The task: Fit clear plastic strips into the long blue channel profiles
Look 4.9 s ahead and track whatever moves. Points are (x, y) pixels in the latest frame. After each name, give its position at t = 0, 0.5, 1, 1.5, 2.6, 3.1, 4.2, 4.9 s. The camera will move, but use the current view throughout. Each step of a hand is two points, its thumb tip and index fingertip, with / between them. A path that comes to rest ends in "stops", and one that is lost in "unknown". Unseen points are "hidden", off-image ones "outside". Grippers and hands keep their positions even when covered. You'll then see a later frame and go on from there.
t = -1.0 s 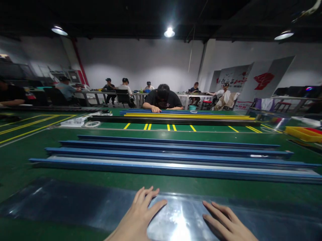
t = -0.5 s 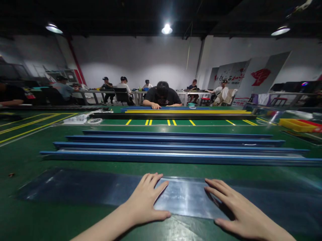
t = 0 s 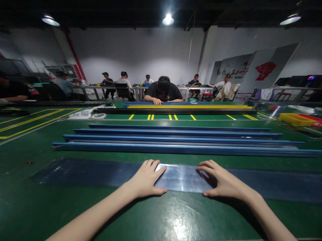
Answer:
long blue channel profile: (177, 149) (177, 149) (177, 149) (177, 149) (177, 149) (177, 149) (177, 148) (169, 150)
narrow clear plastic strip: (177, 145) (177, 145) (177, 145) (177, 145) (177, 145) (177, 145) (177, 145) (169, 147)
left hand: (165, 192)/(167, 168) (164, 193)/(166, 168) (164, 191)/(166, 169) (164, 192)/(166, 169) (165, 191)/(166, 169) (165, 192)/(166, 170) (157, 192)/(162, 162) (167, 151)/(168, 147)
right hand: (206, 196)/(196, 169) (206, 196)/(200, 169) (207, 197)/(201, 169) (206, 184)/(202, 168) (220, 174)/(215, 171) (220, 174)/(216, 173) (203, 148)/(203, 148) (194, 147)/(196, 152)

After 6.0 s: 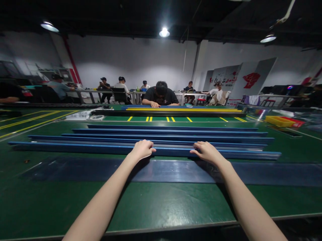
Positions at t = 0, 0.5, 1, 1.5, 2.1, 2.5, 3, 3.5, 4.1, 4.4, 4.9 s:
long blue channel profile: (148, 150) (145, 150) (146, 150) (146, 150) (144, 150) (143, 150) (135, 149) (113, 149) (109, 150) (104, 151) (104, 150)
narrow clear plastic strip: (148, 147) (145, 147) (146, 147) (145, 147) (144, 147) (143, 146) (136, 146) (113, 145) (109, 147) (104, 147) (105, 147)
left hand: (154, 149)/(151, 151) (150, 150)/(147, 151) (149, 150)/(149, 152) (150, 149)/(149, 152) (150, 149)/(148, 152) (150, 150)/(148, 153) (147, 150)/(144, 153) (139, 149)/(136, 149) (153, 150)/(152, 152) (148, 151)/(145, 152) (149, 152)/(144, 153)
right hand: (191, 150)/(194, 151) (201, 150)/(206, 152) (201, 150)/(206, 153) (202, 151)/(207, 154) (202, 150)/(208, 154) (201, 151)/(203, 152) (199, 151)/(202, 154) (182, 150)/(186, 153) (184, 151)/(188, 154) (194, 152)/(198, 153) (195, 152)/(200, 153)

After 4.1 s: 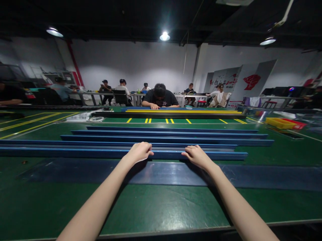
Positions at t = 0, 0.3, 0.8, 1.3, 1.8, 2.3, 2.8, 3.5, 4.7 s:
long blue channel profile: (106, 152) (100, 152) (100, 152) (99, 151) (93, 151) (89, 150) (80, 149) stops
narrow clear plastic strip: (106, 149) (100, 148) (100, 149) (99, 148) (93, 147) (89, 147) (80, 146) stops
left hand: (150, 151)/(149, 154) (146, 153)/(142, 154) (146, 154)/(142, 155) (144, 154)/(144, 154) (141, 153)/(142, 152) (136, 153)/(136, 151) (145, 154)/(145, 153) (146, 154)/(149, 155) (146, 152)/(147, 152)
right hand: (182, 153)/(186, 156) (192, 154)/(196, 155) (193, 154)/(198, 155) (190, 154)/(191, 155) (188, 152)/(189, 153) (181, 153)/(183, 155) (169, 156)/(172, 155) (181, 158)/(182, 154) (183, 171)/(184, 163)

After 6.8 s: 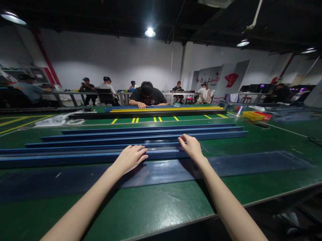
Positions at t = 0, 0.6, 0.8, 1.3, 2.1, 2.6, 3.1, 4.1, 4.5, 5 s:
long blue channel profile: (64, 157) (68, 157) (69, 157) (71, 158) (74, 157) stops
narrow clear plastic strip: (64, 153) (68, 153) (69, 153) (71, 153) (74, 153) stops
left hand: (147, 155)/(148, 151) (162, 152)/(158, 150) (174, 154)/(173, 149) (176, 160)/(179, 151) (175, 157)/(173, 150) (176, 158)/(176, 149) (177, 159)/(178, 151) (175, 158)/(175, 150) (172, 156)/(173, 149) (174, 157)/(176, 150)
right hand: (180, 138)/(180, 140) (199, 137)/(200, 143) (201, 140)/(199, 146) (194, 144)/(193, 148) (192, 144)/(192, 151) (187, 147)/(187, 153) (199, 141)/(194, 147) (194, 143)/(191, 147) (194, 145)/(194, 149) (184, 151)/(183, 149)

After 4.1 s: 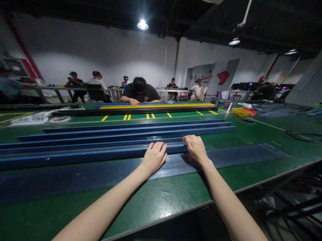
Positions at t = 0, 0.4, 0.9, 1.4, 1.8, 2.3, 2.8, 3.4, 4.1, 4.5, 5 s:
right hand: (185, 138)/(182, 142) (185, 141)/(185, 144) (175, 147)/(174, 145) (189, 140)/(187, 142) (187, 144)/(183, 145) (188, 143)/(182, 142) (192, 144)/(186, 143) (183, 145)/(175, 145) (191, 142)/(186, 144) (185, 144)/(180, 145) (192, 141)/(187, 142)

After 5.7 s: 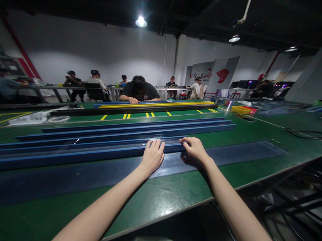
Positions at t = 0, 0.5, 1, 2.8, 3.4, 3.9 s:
long blue channel profile: (56, 157) (56, 157) (56, 157) (66, 157) stops
narrow clear plastic strip: (56, 152) (56, 152) (56, 152) (65, 151) stops
left hand: (162, 151)/(164, 143) (163, 153)/(165, 145) (163, 152)/(165, 143) (167, 151)/(168, 148) (174, 149)/(171, 146) (172, 150)/(172, 145)
right hand: (184, 143)/(180, 143) (190, 138)/(186, 139) (184, 141)/(181, 141) unknown

